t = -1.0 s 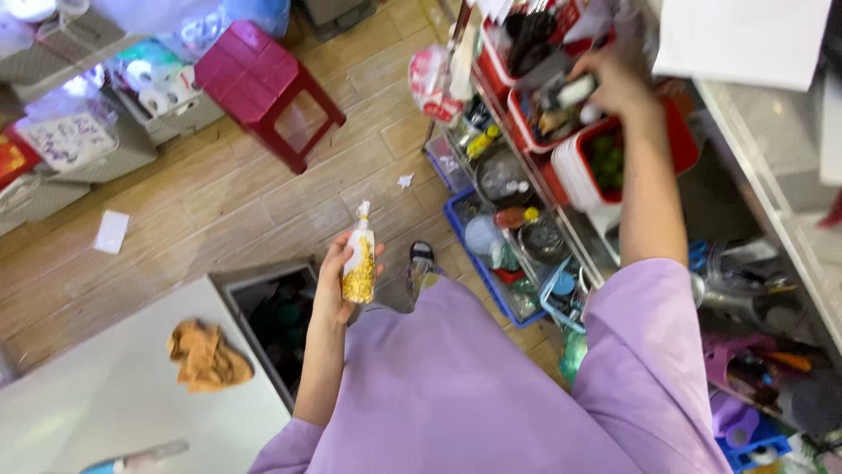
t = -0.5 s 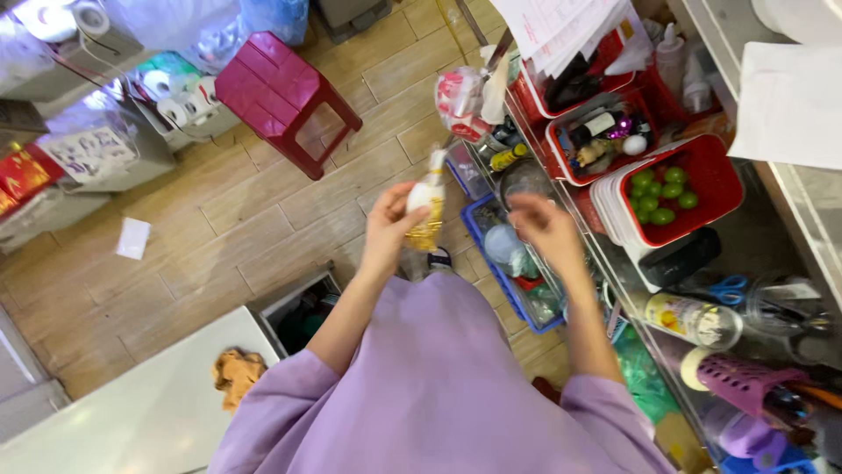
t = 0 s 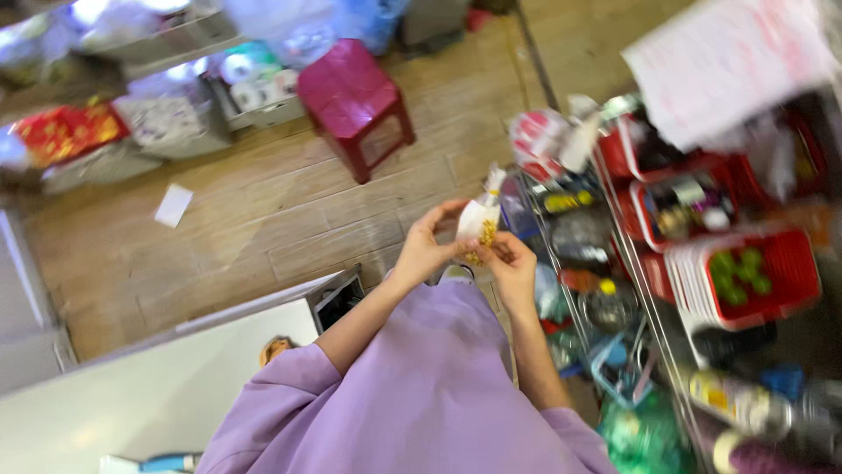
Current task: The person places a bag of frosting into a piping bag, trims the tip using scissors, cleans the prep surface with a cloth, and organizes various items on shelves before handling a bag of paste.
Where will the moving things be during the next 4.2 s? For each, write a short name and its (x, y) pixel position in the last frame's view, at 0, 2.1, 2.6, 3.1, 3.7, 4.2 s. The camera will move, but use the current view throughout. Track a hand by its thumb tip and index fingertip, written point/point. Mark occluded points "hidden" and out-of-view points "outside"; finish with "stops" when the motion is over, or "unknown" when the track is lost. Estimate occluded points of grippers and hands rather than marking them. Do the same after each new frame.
right hand: (479, 252)/(480, 241) outside outside outside outside (64, 106)/(69, 104)

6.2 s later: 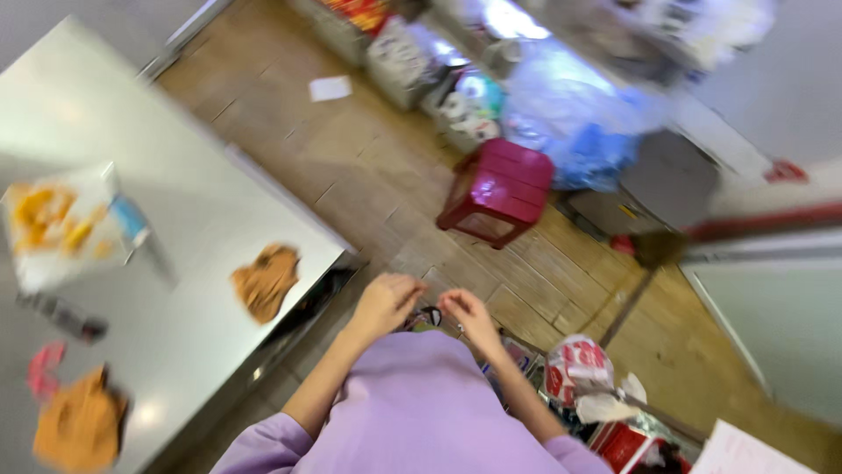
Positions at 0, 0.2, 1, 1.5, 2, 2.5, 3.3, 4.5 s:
pink-handled scissors: (46, 369) (46, 369) (46, 369) (46, 369) (49, 360) (54, 364) outside (152, 357)
small offset spatula and black marker: (66, 317) (66, 317) (66, 317) (44, 313) outside (99, 470) (148, 203) (134, 351)
blue-handled spatula knife: (142, 237) (142, 237) (142, 237) (142, 237) (142, 237) (142, 237) (153, 231) (128, 352)
left hand: (418, 296)/(420, 289) (328, 343)/(330, 337) outside outside (41, 400)/(19, 368) (32, 379)/(43, 366) outside (153, 370)/(143, 353)
right hand: (447, 302)/(441, 300) (399, 289)/(395, 288) (168, 391)/(168, 380) (77, 315)/(81, 305) (52, 416)/(48, 432) (124, 463)/(135, 454) (158, 214)/(181, 204) (164, 348)/(168, 325)

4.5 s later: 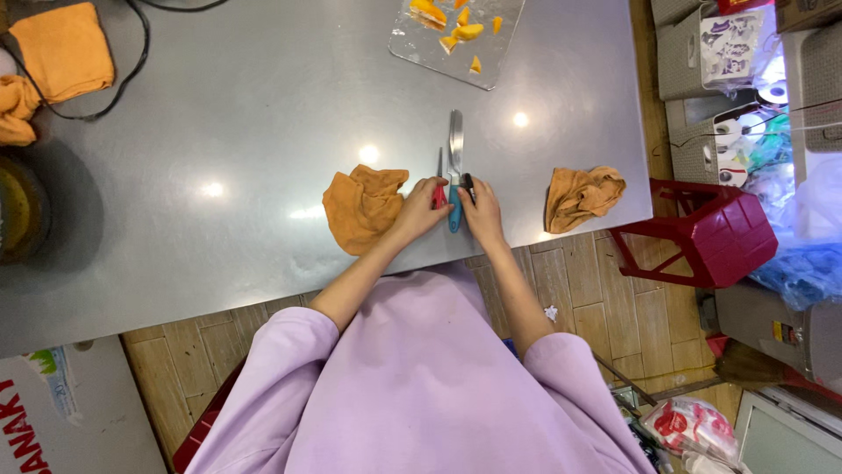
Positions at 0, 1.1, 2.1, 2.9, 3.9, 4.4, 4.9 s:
pink-handled scissors: (439, 188) (461, 165) (461, 165) (461, 165) (450, 143) (444, 117) (444, 117)
small offset spatula and black marker: (467, 182) (486, 131) (486, 131) (486, 131) (489, 111) (479, 107) (479, 107)
blue-handled spatula knife: (455, 178) (473, 136) (473, 136) (473, 136) (474, 110) (464, 95) (464, 95)
bright orange cloth: (362, 207) (244, 99) outside outside (347, 218) (446, 216) (600, 57)
brownish-orange cloth: (583, 196) (583, 196) (583, 196) (583, 196) (583, 196) (587, 192) (572, 266)
left hand: (452, 204)/(444, 182) (267, 78)/(240, 70) outside outside (371, 243)/(365, 208) (443, 251)/(470, 236) (614, 89)/(624, 60)
right hand: (460, 189)/(472, 171) (458, 178)/(478, 149) (520, 51)/(549, 26) (524, 53)/(554, 27) (446, 160)/(457, 130) (551, 191)/(582, 165) (566, 281)/(582, 262)

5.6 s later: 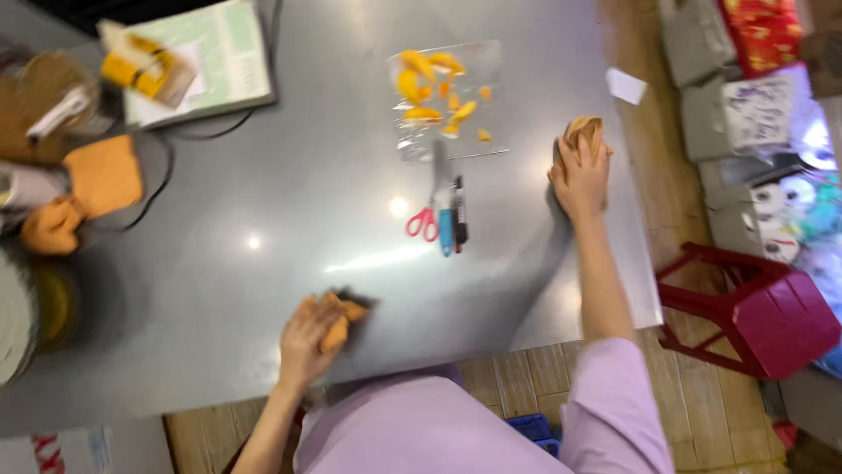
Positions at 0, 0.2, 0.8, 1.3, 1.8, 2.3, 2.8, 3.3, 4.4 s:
bright orange cloth: (331, 320) (286, 334) (174, 426) (181, 314) (187, 292) (187, 298) (187, 299) (262, 325) (324, 264)
brownish-orange cloth: (581, 142) (517, 266) (223, 410) (265, 138) outside (297, 26) (309, 333) (589, 307) (308, 18)
left hand: (342, 342)/(339, 317) (303, 354)/(295, 324) (192, 438)/(174, 415) (206, 317)/(189, 298) (213, 296)/(195, 276) (213, 299)/(197, 279) (212, 297)/(197, 280) (277, 336)/(276, 315) (353, 268)/(341, 247)
right hand: (550, 178)/(555, 151) (524, 275)/(515, 250) (210, 426)/(201, 421) (289, 165)/(275, 140) (337, 1)/outside (316, 58)/(310, 43) (340, 341)/(320, 328) (580, 310)/(597, 289) (325, 67)/(308, 9)

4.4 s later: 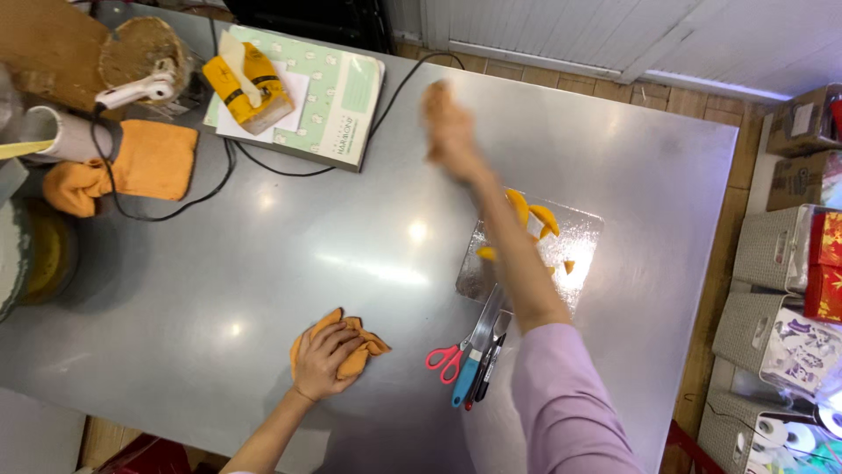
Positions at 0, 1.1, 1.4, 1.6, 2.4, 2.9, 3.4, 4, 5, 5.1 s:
bright orange cloth: (337, 348) outside (288, 442) (230, 405) (131, 437) (229, 410) (51, 385) outside outside outside
brownish-orange cloth: (442, 116) outside outside (449, 472) (228, 385) outside outside stops
pair of orange cloths, folded and crumpled: (132, 166) (132, 166) (132, 166) (132, 166) (132, 166) (132, 166) (132, 166) (114, 164) (120, 165) (134, 188)
left hand: (364, 364)/(361, 338) outside (321, 418)/(316, 408) (238, 384)/(213, 373) (158, 424)/(141, 414) (275, 395)/(272, 387) (107, 366)/(96, 358) outside stops
right hand: (430, 145)/(442, 87) outside outside outside (211, 389)/(209, 374) outside/(549, 473) (316, 391)/(297, 372) (88, 203)/(74, 182) (165, 170)/(187, 155) (192, 211)/(217, 187)

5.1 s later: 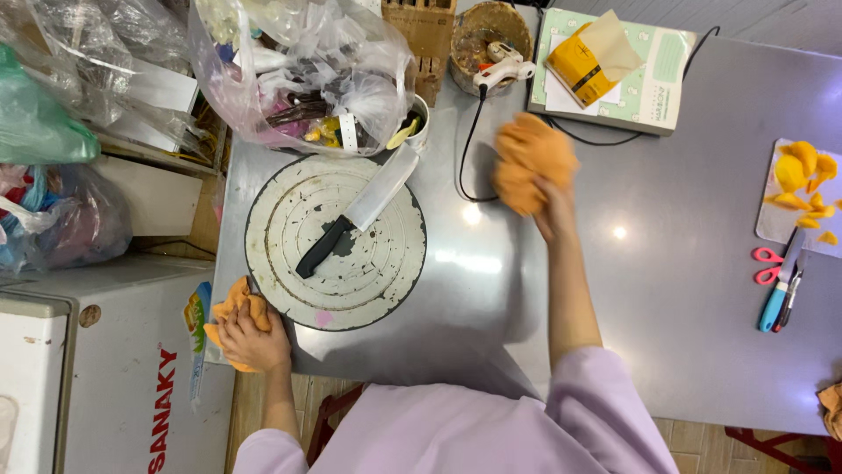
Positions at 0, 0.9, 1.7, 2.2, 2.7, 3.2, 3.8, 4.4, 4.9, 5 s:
bright orange cloth: (238, 321) (234, 335) (242, 329) (408, 222) (208, 237) (255, 199) (331, 266) (416, 185) (496, 148) (489, 146)
pair of orange cloths, folded and crumpled: (533, 162) (589, 263) stops
round chipped cake turntable: (335, 242) (344, 242) (522, 316) (512, 320) stops
large black-handled knife: (358, 212) (363, 219) (546, 287) stops
left hand: (272, 311)/(246, 302) (303, 258)/(254, 236) (275, 314)/(234, 296) (438, 221)/(443, 212) (225, 222)/(205, 210) (286, 193)/(277, 177) (359, 274)/(365, 262) (452, 189)/(444, 167) (524, 168)/(528, 143) (515, 167)/(514, 140)
right hand: (539, 184)/(550, 161) (420, 265)/(417, 270) (546, 325)/(602, 302) (524, 336)/(562, 295) (534, 336)/(564, 297) (538, 332)/(561, 291) (530, 334)/(556, 292) (520, 337)/(550, 296) (520, 334)/(552, 290) (520, 332)/(554, 289)

